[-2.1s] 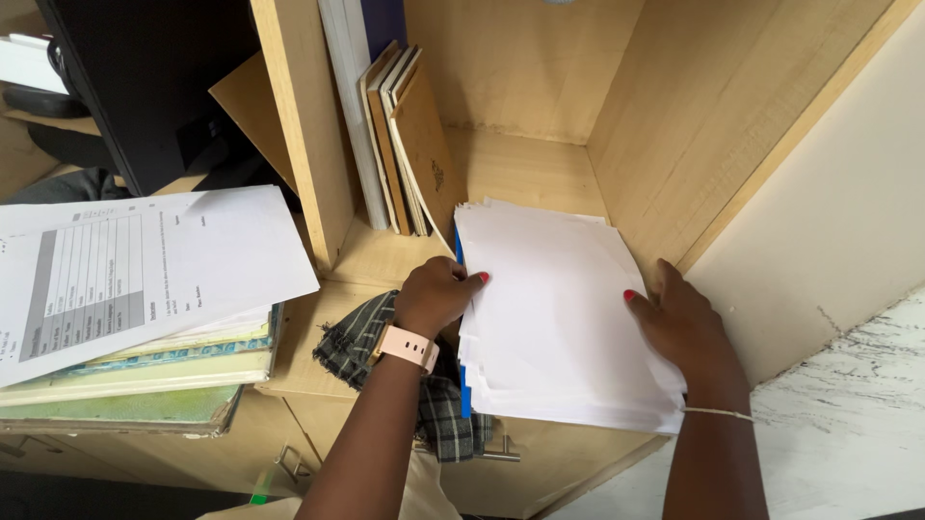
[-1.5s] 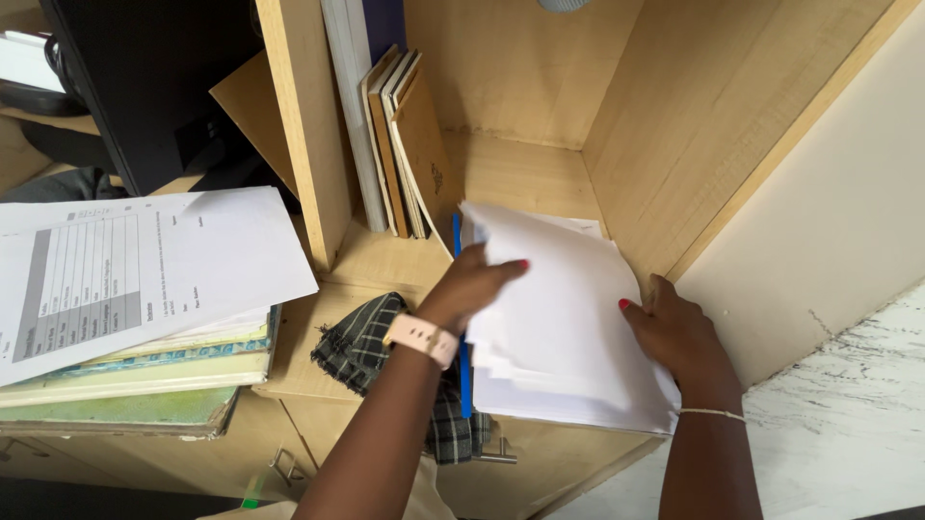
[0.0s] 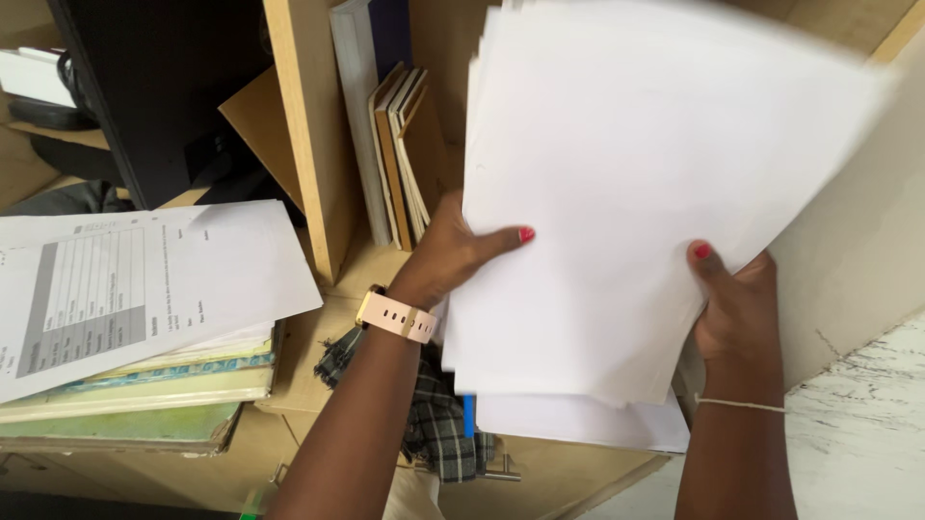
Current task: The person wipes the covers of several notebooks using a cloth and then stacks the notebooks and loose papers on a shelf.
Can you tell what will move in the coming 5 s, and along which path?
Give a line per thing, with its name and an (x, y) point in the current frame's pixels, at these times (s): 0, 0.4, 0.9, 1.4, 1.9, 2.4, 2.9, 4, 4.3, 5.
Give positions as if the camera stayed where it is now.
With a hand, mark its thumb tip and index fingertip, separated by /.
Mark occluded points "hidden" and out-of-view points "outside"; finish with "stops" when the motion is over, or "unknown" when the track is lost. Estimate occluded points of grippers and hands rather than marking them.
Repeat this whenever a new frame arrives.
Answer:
stack of blank white papers: (614, 195) (613, 225) (629, 186) (613, 261) (612, 290) (586, 339) (574, 232) (596, 256) (570, 203) (553, 104)
bunch of thin brown notebooks: (406, 156) (406, 156) (406, 156) (406, 156) (406, 156) (406, 156) (406, 156) (406, 156) (406, 156) (394, 136)
left hand: (535, 234)/(520, 200) (531, 221)/(516, 185) (546, 224)/(516, 198) (534, 244)/(525, 218) (492, 238)/(495, 215) (497, 266)/(493, 236) (499, 251)/(467, 232) (537, 213)/(487, 165) (488, 201)/(464, 184) (452, 239)/(432, 240)
right hand: (692, 244)/(710, 203) (699, 246)/(728, 196) (690, 259)/(726, 198) (662, 253)/(666, 222) (675, 264)/(679, 247) (641, 272)/(635, 255) (615, 292)/(626, 258) (681, 272)/(711, 228) (632, 222)/(642, 196) (555, 152)/(562, 165)

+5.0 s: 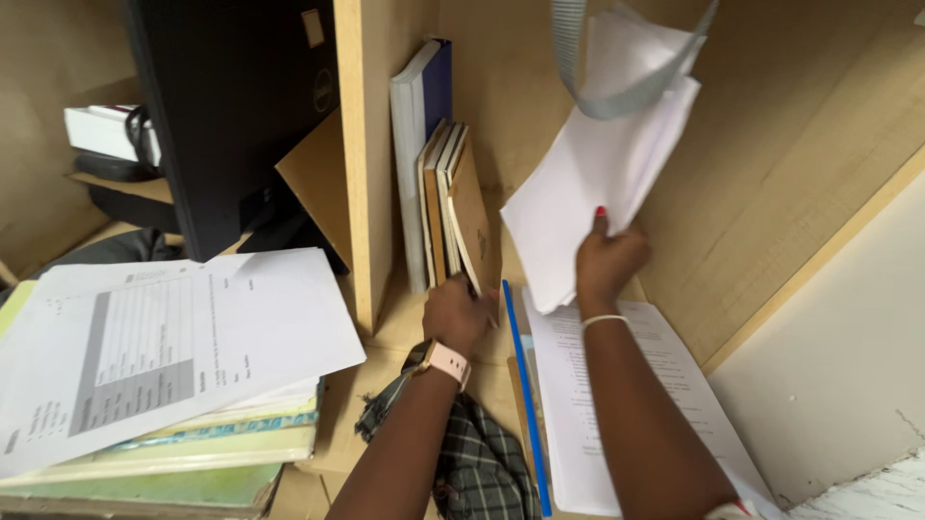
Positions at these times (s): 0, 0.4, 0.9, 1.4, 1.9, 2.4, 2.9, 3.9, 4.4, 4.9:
stack of blank white papers: (596, 166) (495, 161) (495, 166) (489, 182) (489, 184) (505, 190) (584, 187) (565, 263) (598, 303) (598, 303)
printed papers with blue-spined clear folder: (607, 404) (607, 404) (607, 404) (607, 404) (607, 404) (607, 404) (607, 404) (607, 404) (623, 412) (652, 407)
bunch of thin brown notebooks: (458, 205) (449, 191) (444, 193) (442, 195) (440, 193) (443, 192) (452, 210) stops
left hand: (496, 295)/(475, 295) (460, 266)/(451, 271) (468, 277)/(460, 276) (468, 298)/(452, 264) (466, 279)/(449, 257) (461, 280)/(447, 261) (441, 243)/(492, 255) (523, 314)/(473, 293) (541, 365)/(524, 352) (560, 345)/(569, 359)
right hand: (598, 212)/(604, 223) (514, 222)/(526, 197) (484, 242)/(495, 223) (478, 270)/(491, 246) (470, 278)/(491, 257) (502, 253)/(515, 251) (637, 170)/(620, 167) (606, 343)/(612, 315) (594, 477)/(570, 378) (778, 452)/(707, 392)

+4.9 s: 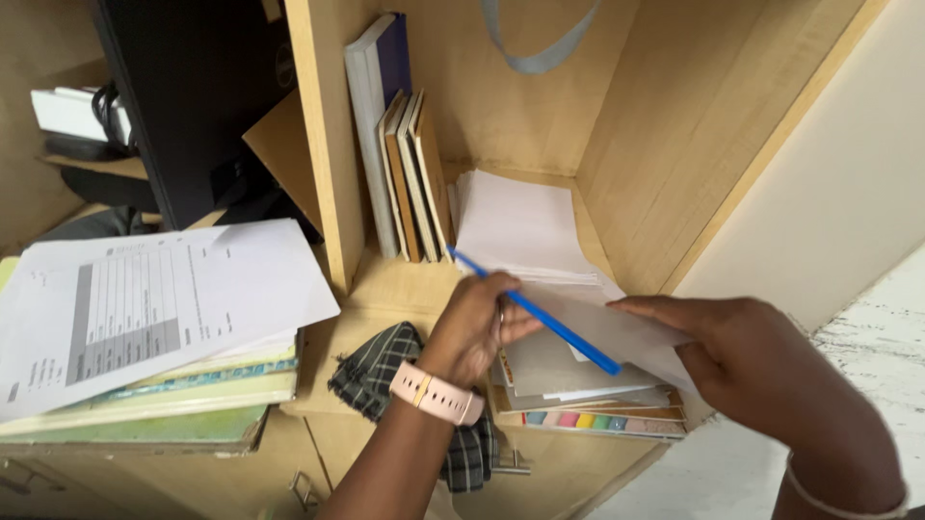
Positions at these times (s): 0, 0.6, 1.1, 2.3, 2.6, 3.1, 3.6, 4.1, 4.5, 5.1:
printed papers with blue-spined clear folder: (585, 321) (563, 356) (564, 357) (539, 344) (628, 153) (598, 197) (597, 176) (534, 206) (516, 228) (512, 227)
notebook stack with grey barcode cover: (581, 376) (581, 376) (581, 376) (581, 376) (581, 376) (581, 376) (581, 376) (581, 376) (581, 376) (565, 347)
left hand: (509, 278)/(517, 290) (473, 299)/(480, 312) (474, 308)/(477, 312) (489, 347)/(493, 310) (503, 214)/(504, 180) (522, 210)/(514, 201) (508, 211)/(491, 231) (456, 236)/(451, 249) (470, 274)/(441, 258) (519, 342)/(455, 322)
right hand: (687, 345)/(632, 304) (617, 350)/(641, 321) (616, 336)/(638, 316) (622, 331)/(604, 331) (685, 215)/(715, 159) (664, 212)/(681, 176) (616, 265)/(624, 242) (579, 225)/(579, 212) (565, 250)/(576, 250) (600, 315)/(646, 276)

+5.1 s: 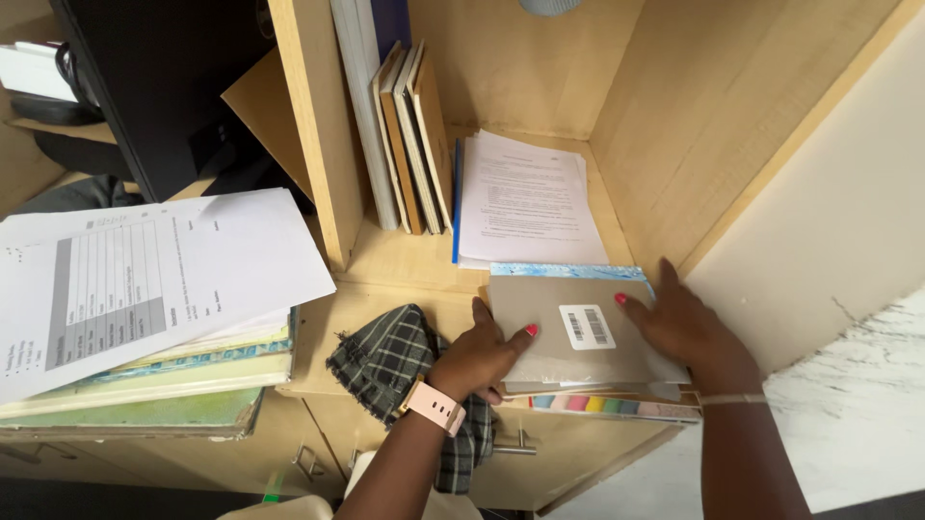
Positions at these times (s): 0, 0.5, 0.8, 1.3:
notebook stack with grey barcode cover: (578, 329) (574, 324) (539, 322) (500, 328)
left hand: (533, 328)/(463, 305) (526, 329)/(456, 303) (493, 324)/(420, 287) (447, 325)/(388, 288)
right hand: (619, 299)/(669, 256) (612, 299)/(669, 262) (587, 300)/(638, 272) (556, 285)/(602, 249)

